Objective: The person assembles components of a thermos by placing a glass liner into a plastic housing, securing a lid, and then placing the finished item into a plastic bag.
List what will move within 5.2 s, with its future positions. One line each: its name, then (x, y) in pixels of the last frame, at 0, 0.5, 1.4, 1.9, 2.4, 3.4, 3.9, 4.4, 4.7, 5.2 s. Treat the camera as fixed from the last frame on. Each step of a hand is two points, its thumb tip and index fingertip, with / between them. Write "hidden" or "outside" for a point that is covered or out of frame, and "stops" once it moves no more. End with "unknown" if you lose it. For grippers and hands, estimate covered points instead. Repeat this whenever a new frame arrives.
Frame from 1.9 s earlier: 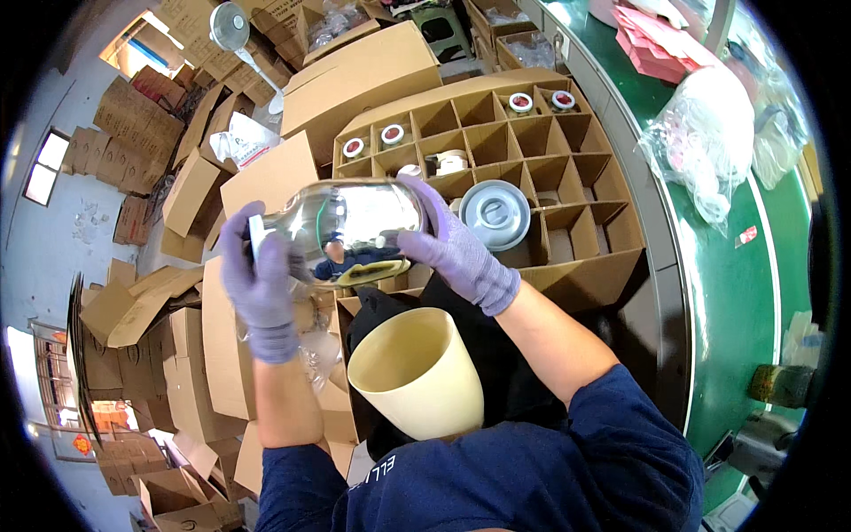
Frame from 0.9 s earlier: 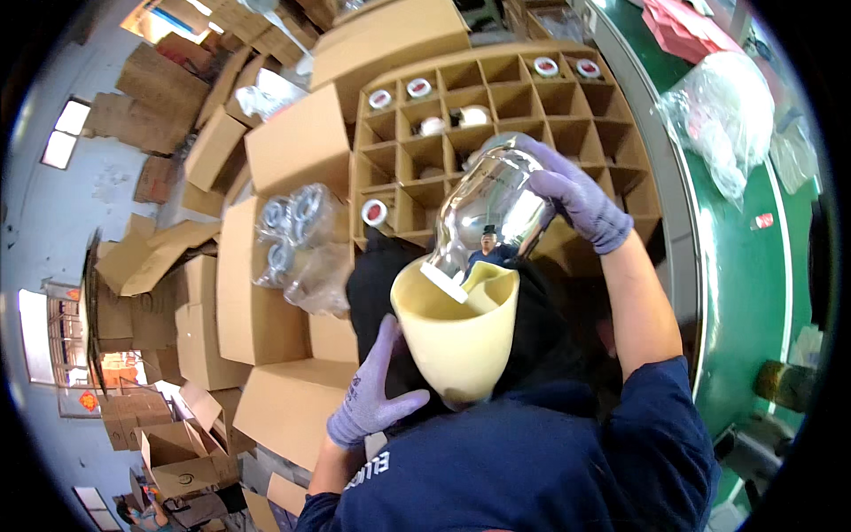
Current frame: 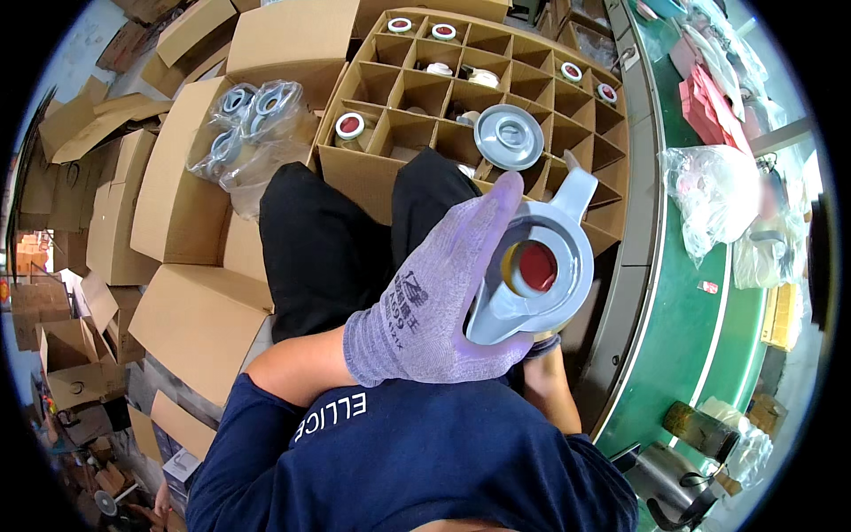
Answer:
silver glass liner: (533, 266) (517, 256) (472, 215) (444, 190) (436, 188) hidden hidden hidden hidden hidden
cream thermos housing with blue handle: (535, 270) (527, 263) (415, 265) (443, 225) (431, 213) (419, 231) stops
round blue-grey base cap: (508, 137) (508, 137) (508, 137) (504, 132) (465, 84) (427, 190) stops
left hand: (516, 332)/(512, 180) (495, 316)/(487, 159) (362, 322)/(347, 318) (404, 225)/(421, 186) (442, 138)/(429, 57) (383, 158)/(420, 166) (393, 170)/(416, 149) (390, 137)/(416, 118) (402, 158)/(421, 132) (391, 173)/(421, 141)
right hand: (562, 278)/(543, 247) (567, 280)/(546, 244) (408, 218)/(443, 213) (496, 135)/(503, 112) (475, 74)/(458, 71) (482, 253)/(454, 204) (502, 175)/(465, 150) (509, 188)/(480, 144) (508, 203)/(472, 155) (501, 205)/(471, 153)

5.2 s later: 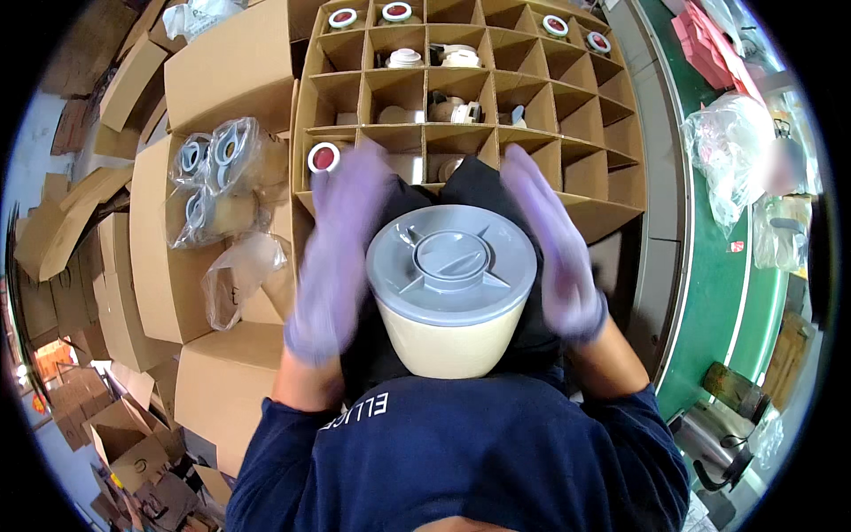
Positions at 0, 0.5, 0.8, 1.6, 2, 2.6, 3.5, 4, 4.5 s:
cream thermos housing with blue handle: (449, 332) (449, 332) (449, 332) (449, 334) (436, 335) (445, 358) (470, 250) (461, 317) (451, 317)
round blue-grey base cap: (451, 261) (450, 257) (467, 251) (457, 255) (463, 380) (509, 355) hidden hidden hidden
cream stopper lid with blue lever: hidden hidden hidden hidden hidden hidden (622, 170) (536, 299) (535, 329)
left hand: (396, 246)/(420, 189) (401, 220)/(410, 160) (408, 236)/(431, 174) (421, 258)/(451, 167) (465, 231)/(471, 214) (393, 335)/(389, 322) (434, 245)/(398, 250) (421, 310)/(415, 285) (454, 355)/(438, 320)
right hand: (550, 316)/(490, 206) (561, 272)/(496, 181) (561, 302)/(490, 193) (535, 288)/(491, 217) (466, 380)/(471, 331) (508, 345)/(514, 315) (645, 191)/(626, 195) (568, 274)/(566, 263) (549, 362)/(508, 292)

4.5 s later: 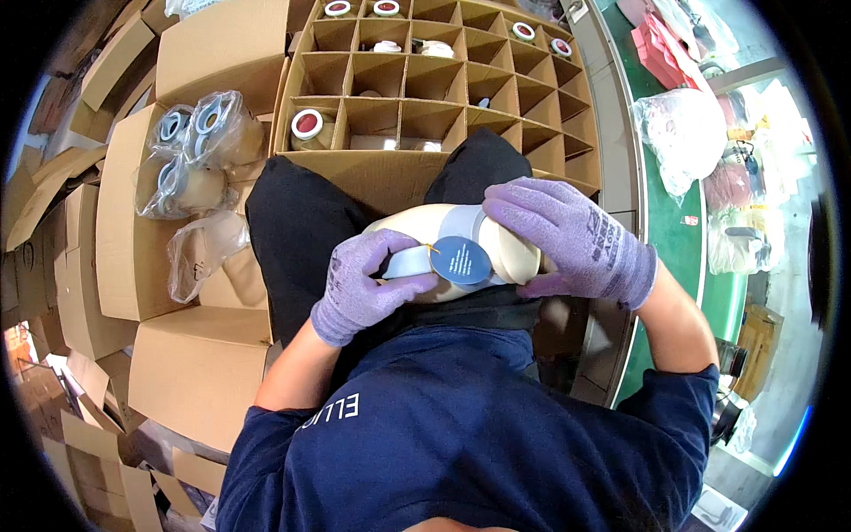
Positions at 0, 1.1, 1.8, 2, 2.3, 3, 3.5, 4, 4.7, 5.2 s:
cream thermos housing with blue handle: (428, 247) (424, 254) (427, 250) (429, 250) (424, 244) (427, 245) (429, 246) (422, 228) (434, 262) (419, 274)
round blue-grey base cap: hidden hidden hidden hidden hidden hidden hidden (422, 164) (488, 236) (461, 241)
left hand: (433, 287)/(415, 253) (468, 311)/(437, 293) (458, 300)/(426, 279) (467, 299)/(435, 278) (461, 292)/(430, 268) (463, 294)/(432, 265) (474, 303)/(442, 277) (419, 340)/(419, 325) (416, 331)/(380, 262) (402, 332)/(386, 261)
right hand: (528, 290)/(486, 204) (495, 266)/(521, 241) (534, 276)/(528, 199) (510, 271)/(514, 222) (535, 289)/(507, 216) (529, 304)/(491, 235) (517, 279)/(522, 205) (474, 149)/(449, 124) (504, 248)/(467, 220) (494, 233)/(468, 213)

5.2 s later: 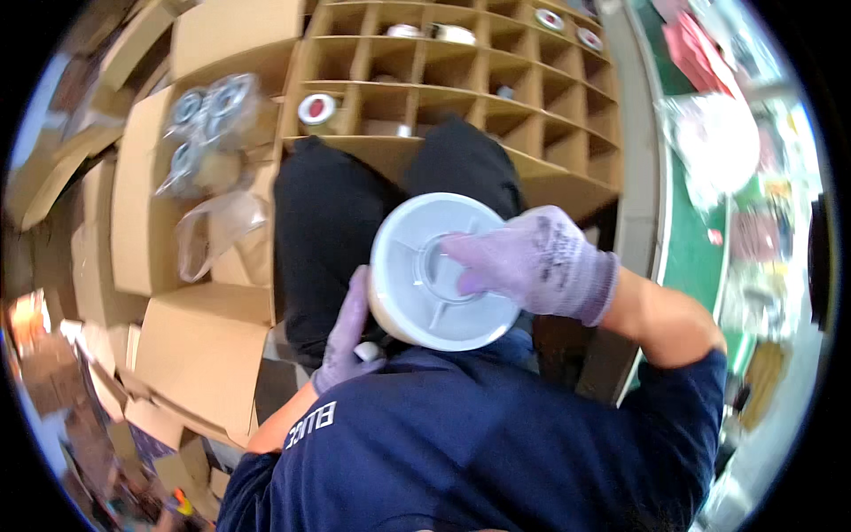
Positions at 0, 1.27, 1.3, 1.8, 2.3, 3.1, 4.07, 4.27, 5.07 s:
cream thermos housing with blue handle: (406, 295) (407, 273) (407, 273) (407, 273) (407, 273) (424, 295) (755, 344) (748, 329) (752, 340)
round blue-grey base cap: (448, 271) (407, 198) (407, 198) (407, 198) (407, 198) (441, 223) hidden hidden hidden
clear plastic bag: (219, 231) (347, 32) (356, 34) (426, 122) (388, 166) (414, 284) (757, 342) (749, 332) (751, 341)
left hand: (393, 338)/(382, 270) (333, 111)/(320, 97) (340, 104)/(327, 94) (312, 161)/(334, 160) (387, 341)/(379, 321) (345, 412)/(354, 403) unknown
right hand: (489, 261)/(463, 237) (468, 55)/(463, 44) (457, 65)/(466, 43) (495, 173)/(481, 159) (466, 306)/(476, 299) (448, 376)/(423, 364) (759, 313)/(759, 318) (749, 284)/(752, 295) (703, 285)/(711, 298)

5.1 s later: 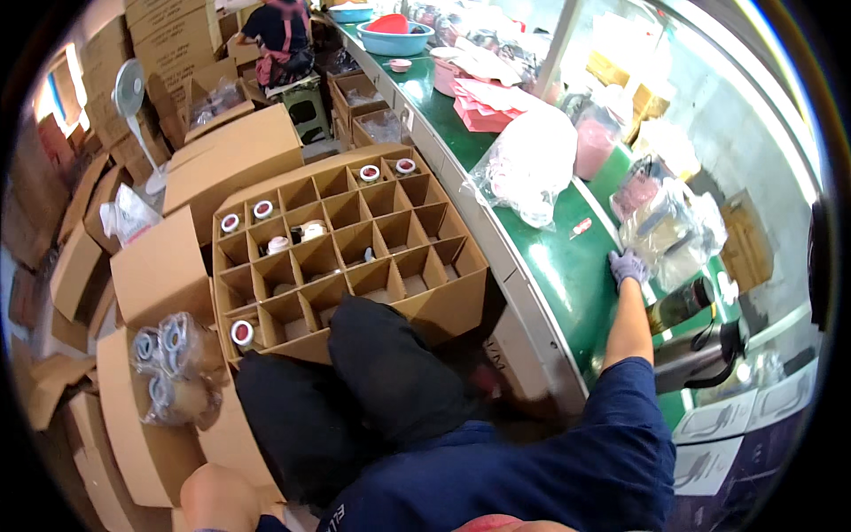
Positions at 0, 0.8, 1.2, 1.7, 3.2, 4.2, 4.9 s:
cream thermos housing with blue handle: (190, 348) (186, 349) (155, 380) (156, 520) (309, 359) stops
clear plastic bag: (187, 346) (188, 351) (176, 380) (171, 382) (215, 371) stops
round blue-grey base cap: hidden hidden hidden hidden (313, 359) (301, 352) (263, 281)
right hand: (612, 253)/(629, 252) (377, 327)/(363, 321) (259, 367)/(235, 328) (168, 371)/(155, 346) (336, 316)/(320, 290) (325, 302)/(316, 276) (297, 266)/(283, 253)

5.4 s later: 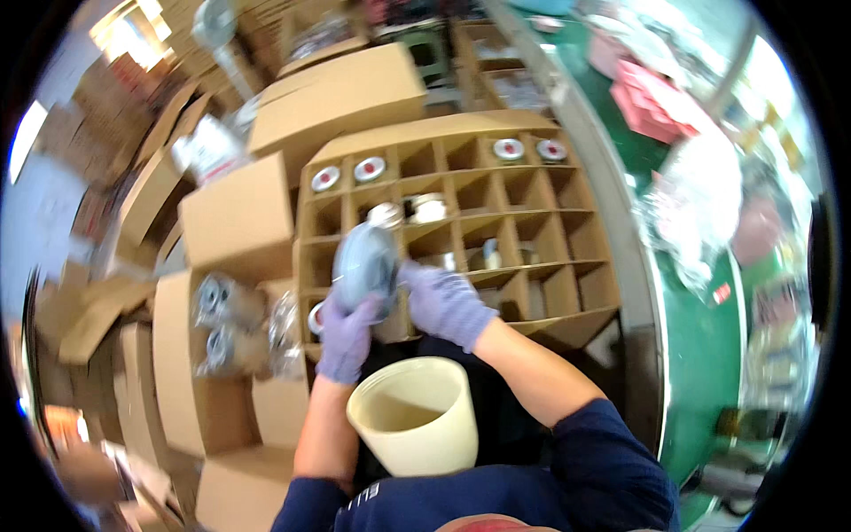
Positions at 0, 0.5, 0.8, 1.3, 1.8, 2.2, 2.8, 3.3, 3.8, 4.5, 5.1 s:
cream thermos housing with blue handle: (416, 419) (416, 419) (416, 419) (416, 419) (416, 419) (429, 467) (489, 445) (535, 447) (522, 459) (525, 439) (513, 410)
round blue-grey base cap: (366, 271) (351, 288) stops
silver glass liner: (508, 150) (516, 154) (487, 117) (393, 265) (427, 370) (474, 318) (502, 402) (522, 472) (504, 488) (501, 475) (490, 453)
left hand: (375, 295)/(365, 274) (324, 290)/(294, 265) (366, 276)/(297, 220) (359, 289)/(294, 175) (339, 354)/(301, 257) (388, 472)/(320, 395) (443, 506)/(388, 438) outside/(517, 517) outside outside outside
right hand: (408, 291)/(401, 277) (504, 156)/(508, 141) (482, 116)/(491, 95) (527, 359)/(516, 207) (507, 343)/(467, 262) (541, 274)/(492, 257) (535, 408)/(522, 389) (526, 410)/(510, 371) (502, 445)/(494, 388) (529, 392)/(494, 356) (544, 377)/(508, 343)

